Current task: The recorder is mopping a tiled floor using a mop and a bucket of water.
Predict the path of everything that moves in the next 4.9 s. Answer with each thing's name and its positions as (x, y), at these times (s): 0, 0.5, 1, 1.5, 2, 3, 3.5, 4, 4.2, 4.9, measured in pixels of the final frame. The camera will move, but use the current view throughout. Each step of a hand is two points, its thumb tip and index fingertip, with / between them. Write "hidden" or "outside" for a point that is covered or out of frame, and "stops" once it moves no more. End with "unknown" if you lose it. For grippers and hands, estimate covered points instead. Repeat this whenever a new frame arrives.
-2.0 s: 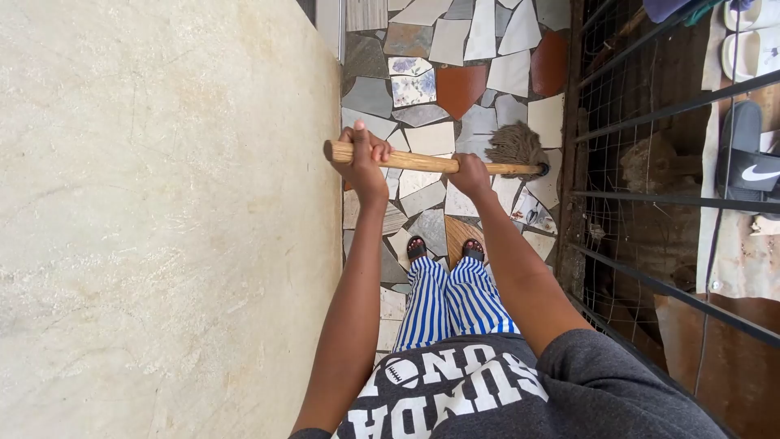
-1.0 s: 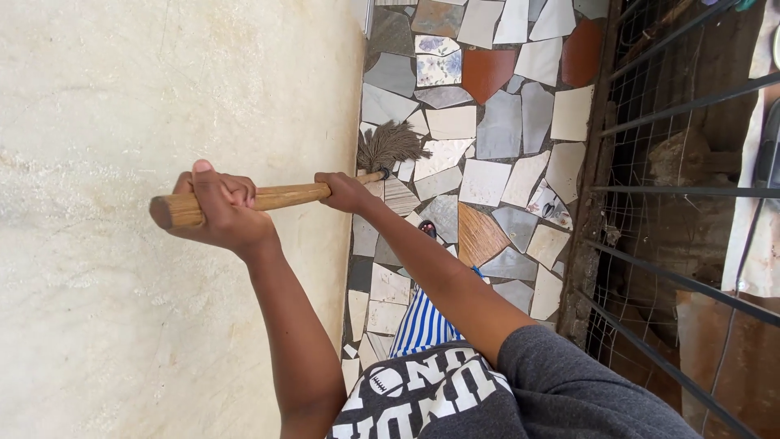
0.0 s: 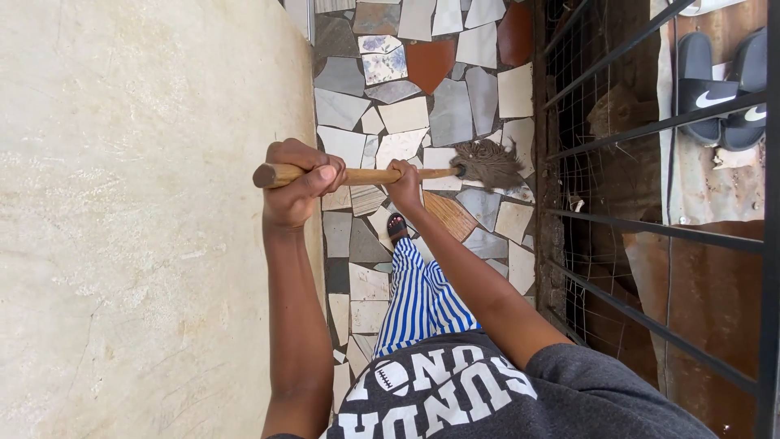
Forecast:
string mop with wooden handle: (396, 176) (314, 208) (374, 197) (396, 213) (278, 229) (411, 264) (264, 329) (248, 347) (322, 324) (357, 382)
left hand: (329, 170)/(302, 191) (312, 215)/(299, 247) (307, 198)/(312, 229) (319, 220)/(306, 247) (255, 279)/(241, 295) (340, 273)/(342, 284) (201, 416)/(201, 432) (82, 409)/(100, 432) (199, 353)/(210, 371) outside
right hand: (382, 179)/(390, 176) (303, 218)/(303, 213) (394, 184)/(383, 181) (408, 199)/(405, 195) (281, 233)/(284, 217) (415, 247)/(422, 241) (272, 294)/(274, 286) (286, 315)/(282, 306) (353, 296)/(351, 289) (356, 317)/(363, 323)

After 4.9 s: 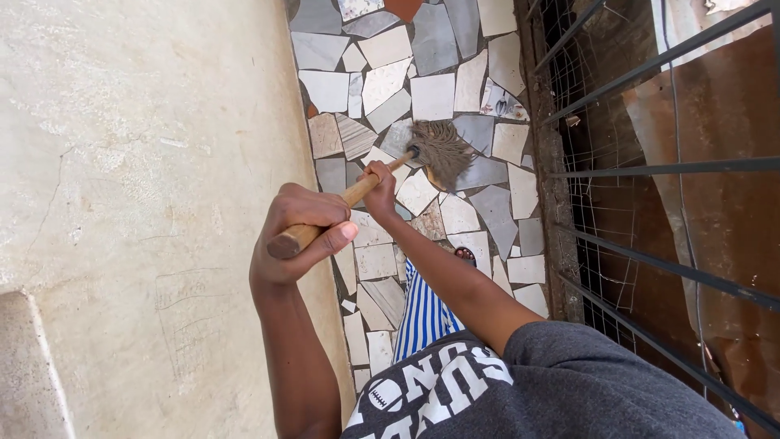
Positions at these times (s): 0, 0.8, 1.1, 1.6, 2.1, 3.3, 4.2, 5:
string mop with wooden handle: (368, 184) (327, 177) (450, 148) (436, 180) (377, 217) (444, 343) (559, 253) (564, 279)
left hand: (356, 227)/(329, 242) (228, 186)/(182, 159) (392, 149)/(387, 131) (426, 192)/(444, 183) (427, 234)/(429, 221) outside (592, 315)/(574, 335) (646, 388)/(605, 385)
right hand: (362, 175)/(370, 178) (347, 173)/(347, 171) (448, 148)/(445, 138) (409, 169)/(414, 170) (364, 227)/(364, 218) (429, 283)/(430, 286) (513, 214)/(528, 215) (523, 228)/(535, 233)

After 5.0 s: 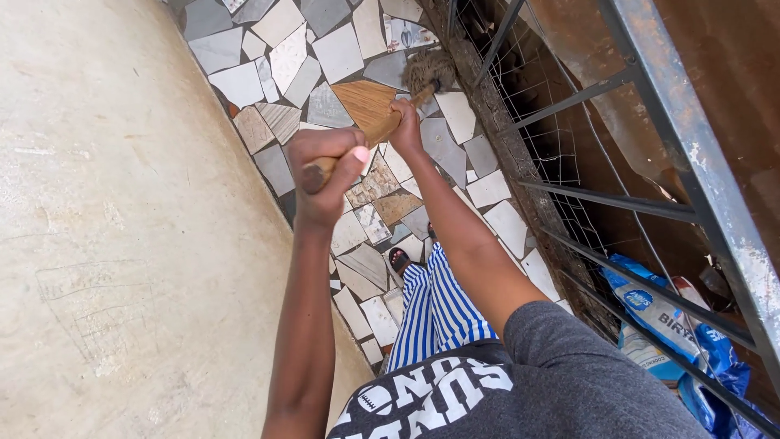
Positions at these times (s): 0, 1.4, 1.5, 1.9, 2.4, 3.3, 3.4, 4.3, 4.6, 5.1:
string mop with wooden handle: (384, 127) (291, 245) (281, 257) (338, 274) (421, 312) (294, 322) (305, 325) (256, 349) (202, 371) (198, 358)
left hand: (362, 151)/(343, 172) (218, 316)/(214, 339) (184, 312)/(195, 344) (209, 284)/(219, 305) (381, 359)/(354, 372) (154, 407)/(172, 416) (161, 393)/(156, 404) outside outside outside
right hand: (385, 115)/(396, 115) (308, 220)/(309, 218) (298, 235)/(304, 231) (369, 261)/(368, 251) (422, 278)/(427, 280) (320, 288)/(321, 273) (336, 291)/(336, 279) (268, 292)/(270, 291) (237, 326)/(231, 320) (249, 310)/(250, 306)

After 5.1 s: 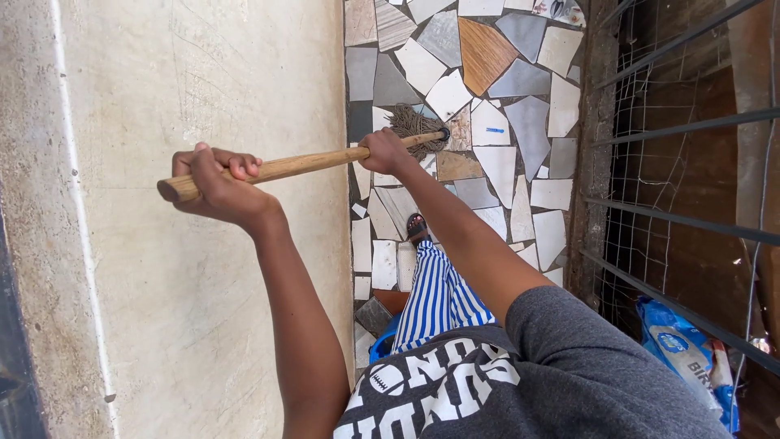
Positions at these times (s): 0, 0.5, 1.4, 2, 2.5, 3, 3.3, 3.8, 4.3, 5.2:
string mop with wooden handle: (335, 159) (426, 140) (514, 199) (666, 220) outside outside outside outside outside outside
left hand: (202, 146)/(209, 172) (356, 113)/(355, 142) (542, 131)/(522, 128) outside/(750, 220) outside outside outside outside outside outside
right hand: (361, 157)/(361, 154) (435, 138)/(437, 133) (505, 220)/(513, 214) (610, 223)/(608, 226) (759, 358)/(764, 352) outside outside outside outside outside

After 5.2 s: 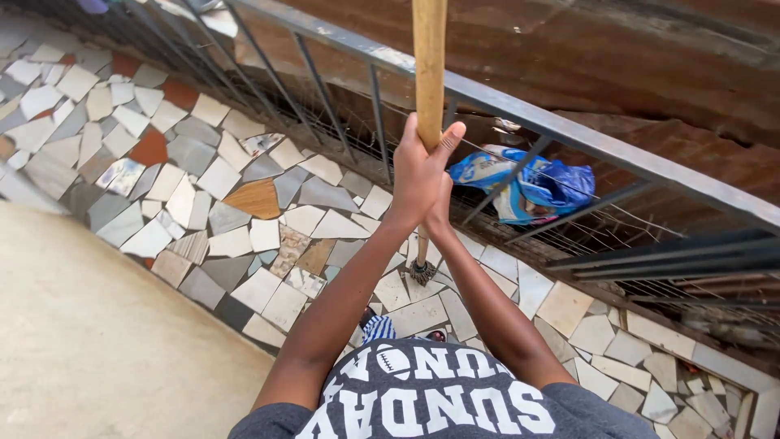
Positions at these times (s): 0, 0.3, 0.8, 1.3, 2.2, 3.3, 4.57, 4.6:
string mop with wooden handle: (428, 140) (263, 145) (187, 169) (193, 165) (94, 315) (83, 356) (213, 405) (212, 403)
left hand: (464, 127)/(439, 131) (257, 107)/(252, 140) (202, 149)/(179, 147) (169, 129)/(163, 152) outside outside outside outside
right hand: (413, 169)/(416, 167) (262, 178)/(271, 183) (203, 183)/(214, 181) (233, 205)/(229, 191) (148, 333)/(137, 329) (142, 355)/(137, 351) (246, 380)/(238, 383) (244, 374)/(236, 377)

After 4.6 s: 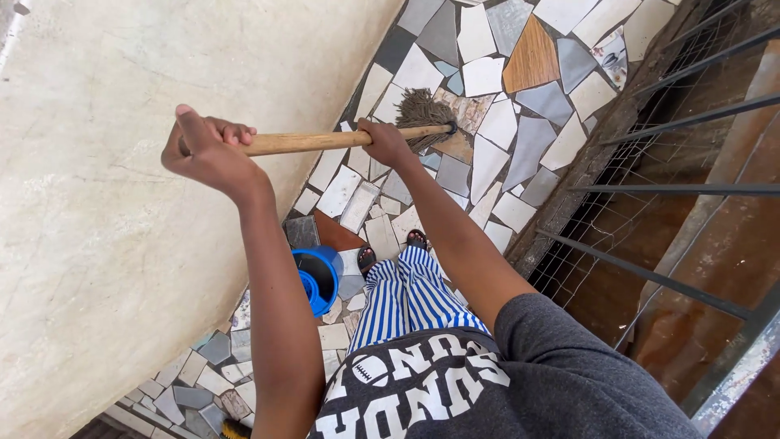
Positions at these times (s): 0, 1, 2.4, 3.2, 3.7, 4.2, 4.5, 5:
string mop with wooden handle: (341, 140) (392, 130) (341, 198) (227, 199) (407, 259) (339, 259) (264, 246) (287, 263)
left hand: (178, 106)/(210, 146) (352, 144)/(341, 169) (216, 177)/(200, 198) outside/(24, 202) (316, 234)/(307, 255) (278, 391)/(243, 386) (163, 317)/(187, 336) (85, 249)/(104, 273)
right hand: (364, 139)/(362, 132) (395, 119)/(398, 124) (365, 188)/(367, 189) (272, 192)/(273, 182) (412, 234)/(418, 232) (338, 216)/(345, 213) (257, 228)/(266, 205) (309, 246)/(309, 236)

